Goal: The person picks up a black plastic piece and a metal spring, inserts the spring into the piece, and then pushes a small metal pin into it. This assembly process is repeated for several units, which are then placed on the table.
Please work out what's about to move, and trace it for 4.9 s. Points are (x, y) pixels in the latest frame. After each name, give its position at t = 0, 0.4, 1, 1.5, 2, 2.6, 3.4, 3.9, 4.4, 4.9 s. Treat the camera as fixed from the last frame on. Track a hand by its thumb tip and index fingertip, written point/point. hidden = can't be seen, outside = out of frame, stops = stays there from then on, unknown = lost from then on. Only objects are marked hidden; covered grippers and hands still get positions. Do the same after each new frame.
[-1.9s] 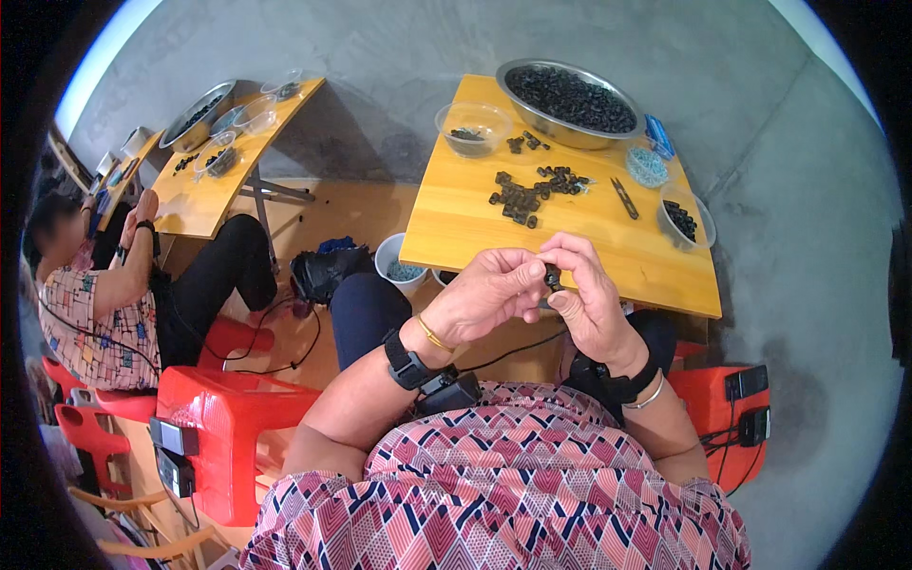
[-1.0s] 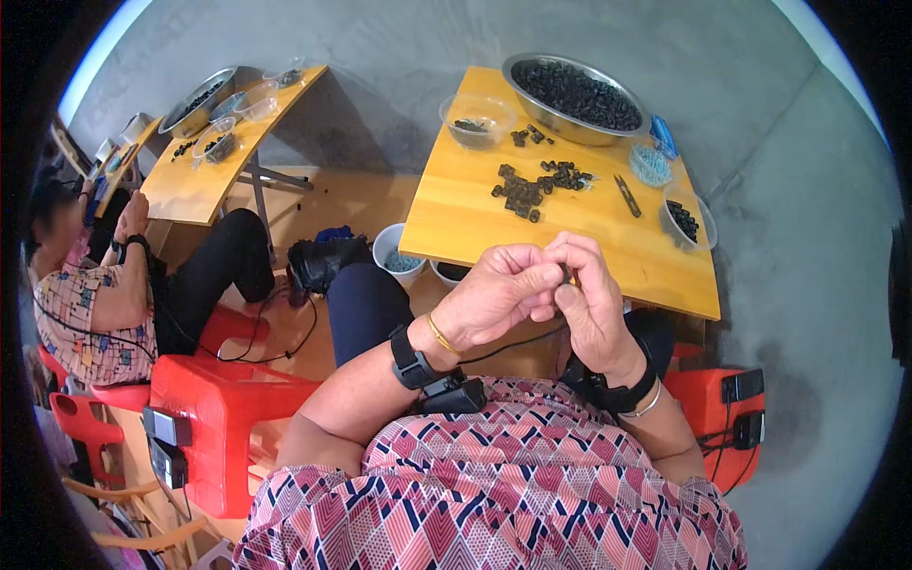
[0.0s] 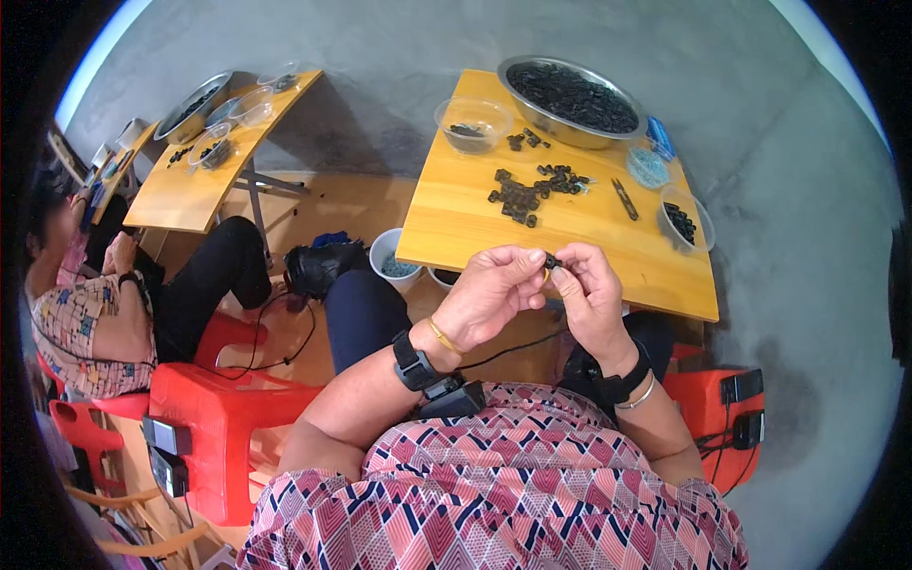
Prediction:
black plastic connector assembly: (553, 262) (707, 196) hidden hidden hidden hidden hidden hidden hidden hidden
black plastic cap piece: hidden hidden hidden (555, 213) (555, 213) (548, 225) (530, 252) (527, 255) (516, 253) (509, 255)
left hand: (531, 251)/(543, 261) (510, 253)/(526, 260) (490, 253)/(504, 258) (486, 248)/(502, 254) (487, 250)/(501, 255) (501, 251)/(516, 255) (516, 252)/(530, 246) (517, 257)/(528, 249) (514, 256)/(526, 252) (508, 258)/(519, 250)
right hand: (557, 271)/(558, 257) (703, 203)/(705, 196) (577, 201)/(573, 193) (579, 204)/(576, 194) (562, 205)/(561, 196) (551, 232)/(549, 217) (555, 252)/(556, 232) (543, 265)/(544, 251) (600, 209)/(598, 207) (588, 202)/(590, 198)

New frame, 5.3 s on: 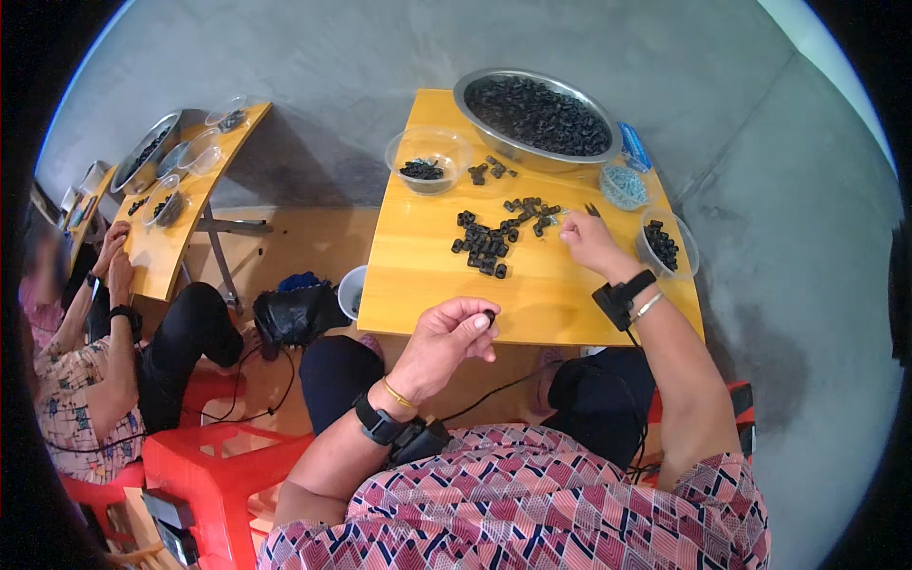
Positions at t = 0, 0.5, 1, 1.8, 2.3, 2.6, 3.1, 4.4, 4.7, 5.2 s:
black plastic cap piece: (489, 316) (512, 329) (526, 347) (524, 344) (483, 309) (474, 304) (475, 298) (476, 301) (513, 320) (525, 349)
small metal pin with blue tip: hidden (551, 316) (547, 350) hidden hidden hidden hidden hidden hidden hidden
black plastic socket piece: hidden hidden hidden hidden hidden hidden hidden (542, 239) (537, 319) (538, 355)
left hand: (484, 321)/(496, 314) (504, 336)/(515, 323) (521, 357)/(527, 341) (516, 346)/(526, 332) (478, 316)/(484, 306) (469, 311)/(476, 303) (468, 305)/(476, 295) (474, 306)/(481, 299) (504, 329)/(514, 315) (519, 357)/(529, 343)
right hand: (563, 236)/(567, 234) (558, 316)/(548, 306) (563, 353)/(564, 345) (552, 347)/(554, 335) (569, 246)/(561, 233) (560, 237)/(551, 221) (564, 235)/(556, 220) (551, 244)/(551, 242) (549, 323)/(538, 313) (552, 357)/(542, 348)

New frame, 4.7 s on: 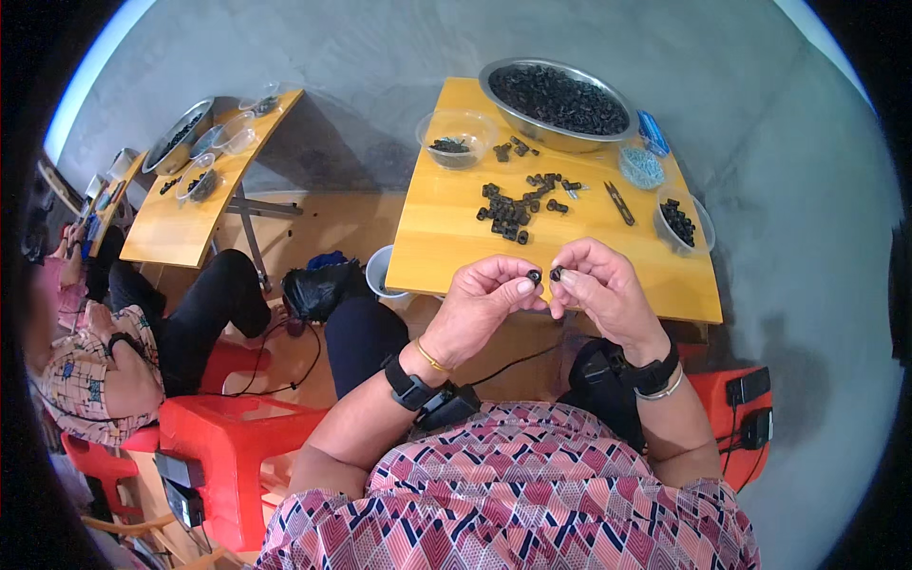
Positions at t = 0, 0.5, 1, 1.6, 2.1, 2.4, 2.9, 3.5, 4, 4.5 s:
black plastic cap piece: (534, 276) (545, 304) (549, 309) (550, 311) (545, 317) (549, 324) (555, 319) (553, 311) (552, 325) (555, 322)
black plastic socket piece: (556, 274) (557, 304) (559, 310) (560, 314) (553, 327) (555, 334) (560, 328) (557, 332) (555, 335) (552, 323)
left hand: (525, 283)/(535, 272) (539, 310)/(549, 298) (538, 307)/(549, 298) (536, 304)/(551, 299) (531, 299)/(553, 308) (535, 302)/(557, 311) (540, 299)/(563, 313) (551, 318)/(560, 328) (538, 306)/(553, 324) (547, 300)/(563, 315)
right hand: (568, 277)/(558, 268) (570, 307)/(560, 299) (566, 320)/(564, 307) (567, 317)/(563, 308) (557, 333)/(563, 317) (561, 336)/(564, 291) (565, 335)/(556, 299) (555, 337)/(558, 296) (552, 343)/(552, 306) (553, 336)/(551, 301)

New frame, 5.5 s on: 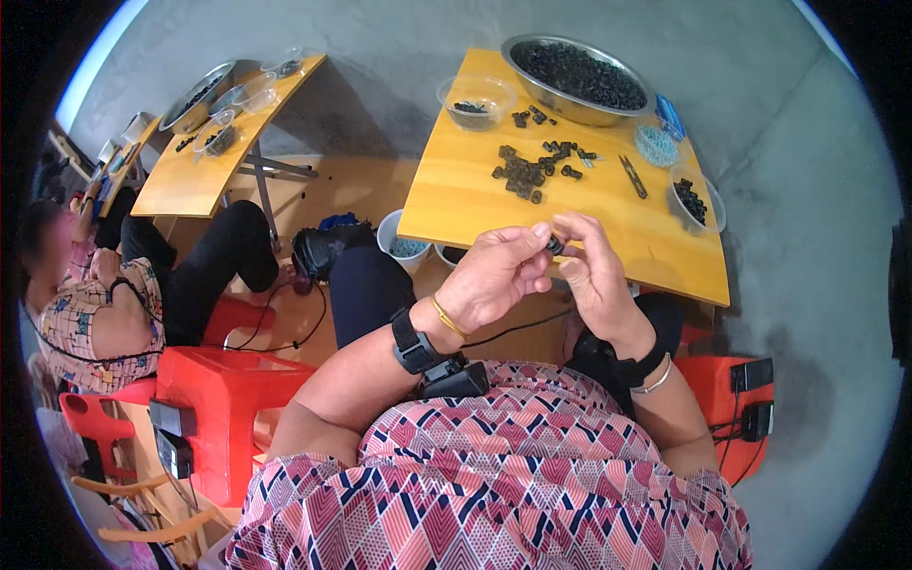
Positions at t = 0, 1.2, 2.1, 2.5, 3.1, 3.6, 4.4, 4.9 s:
left hand: (539, 227)/(555, 241) (548, 239)/(558, 251) (507, 221)/(520, 224) stops
right hand: (557, 257)/(563, 235) (571, 259)/(570, 241) (604, 162)/(605, 161) (570, 158)/(571, 157) (592, 149)/(589, 142) (578, 152)/(581, 150) (588, 187)/(587, 178) (609, 190)/(608, 185)

